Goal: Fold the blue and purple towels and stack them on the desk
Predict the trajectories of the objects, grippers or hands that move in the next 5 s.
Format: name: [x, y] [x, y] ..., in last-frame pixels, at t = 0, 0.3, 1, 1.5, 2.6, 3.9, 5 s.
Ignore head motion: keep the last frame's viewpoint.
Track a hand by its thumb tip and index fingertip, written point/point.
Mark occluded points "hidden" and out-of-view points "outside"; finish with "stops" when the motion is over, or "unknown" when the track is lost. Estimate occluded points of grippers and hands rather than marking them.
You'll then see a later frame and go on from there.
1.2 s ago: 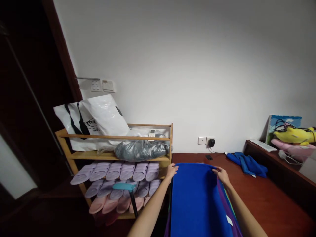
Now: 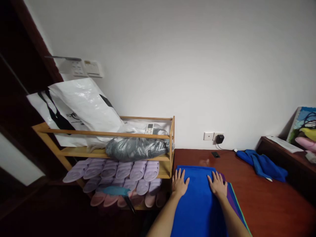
folded royal blue towel: [198, 203] [200, 202] [205, 213] [206, 214] [202, 190] [198, 172] [197, 170]
stack of purple and green towels: [234, 205] [234, 205] [234, 205] [248, 234] [235, 205] [225, 180] [224, 177]
left hand: [188, 179]/[184, 170] [192, 194]/[191, 180] [189, 221]/[188, 203] outside/[202, 223] [191, 232]/[191, 210] [189, 206]/[189, 188] [190, 207]/[188, 192]
right hand: [209, 177]/[213, 172] [204, 192]/[206, 181] [226, 215]/[228, 202] outside/[211, 224] [215, 225]/[219, 208] [209, 201]/[211, 188] [262, 218]/[260, 210]

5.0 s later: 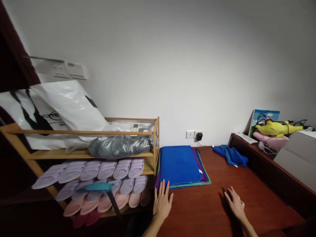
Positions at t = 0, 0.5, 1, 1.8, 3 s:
lighter blue towel: [229, 155] [229, 155] [228, 155] [228, 163] [203, 202]
left hand: [171, 194]/[169, 181] [171, 192]/[169, 180] [169, 192]/[169, 180] [170, 192]/[168, 181] [175, 201]/[178, 188]
right hand: [226, 193]/[226, 188] [228, 167]/[229, 165] [223, 163]/[226, 163] [232, 169]/[233, 170] [218, 231]/[215, 216]

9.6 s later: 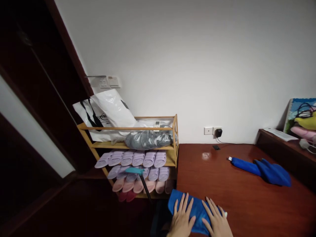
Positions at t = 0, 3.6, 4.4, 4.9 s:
lighter blue towel: [197, 212] hidden [203, 193] [202, 200]

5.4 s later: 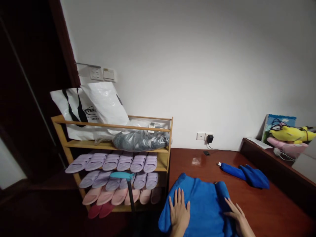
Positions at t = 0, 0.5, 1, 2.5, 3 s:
lighter blue towel: [200, 206] [199, 206] [209, 209] [215, 215] [218, 210]
left hand: [187, 202]/[183, 190] [180, 203]/[182, 190] [178, 203]/[182, 189] [186, 217]/[185, 202] [185, 217]/[186, 201]
right hand: [232, 218]/[224, 215] [190, 218]/[190, 203] [245, 214]/[241, 204] [234, 211]/[232, 201] [251, 202]/[254, 195]

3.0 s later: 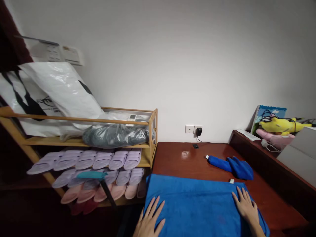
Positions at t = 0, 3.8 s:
lighter blue towel: [200, 207] [200, 197]
left hand: [161, 219]/[164, 202] [160, 198]/[161, 185]
right hand: [234, 196]/[238, 188] [234, 201]/[236, 197]

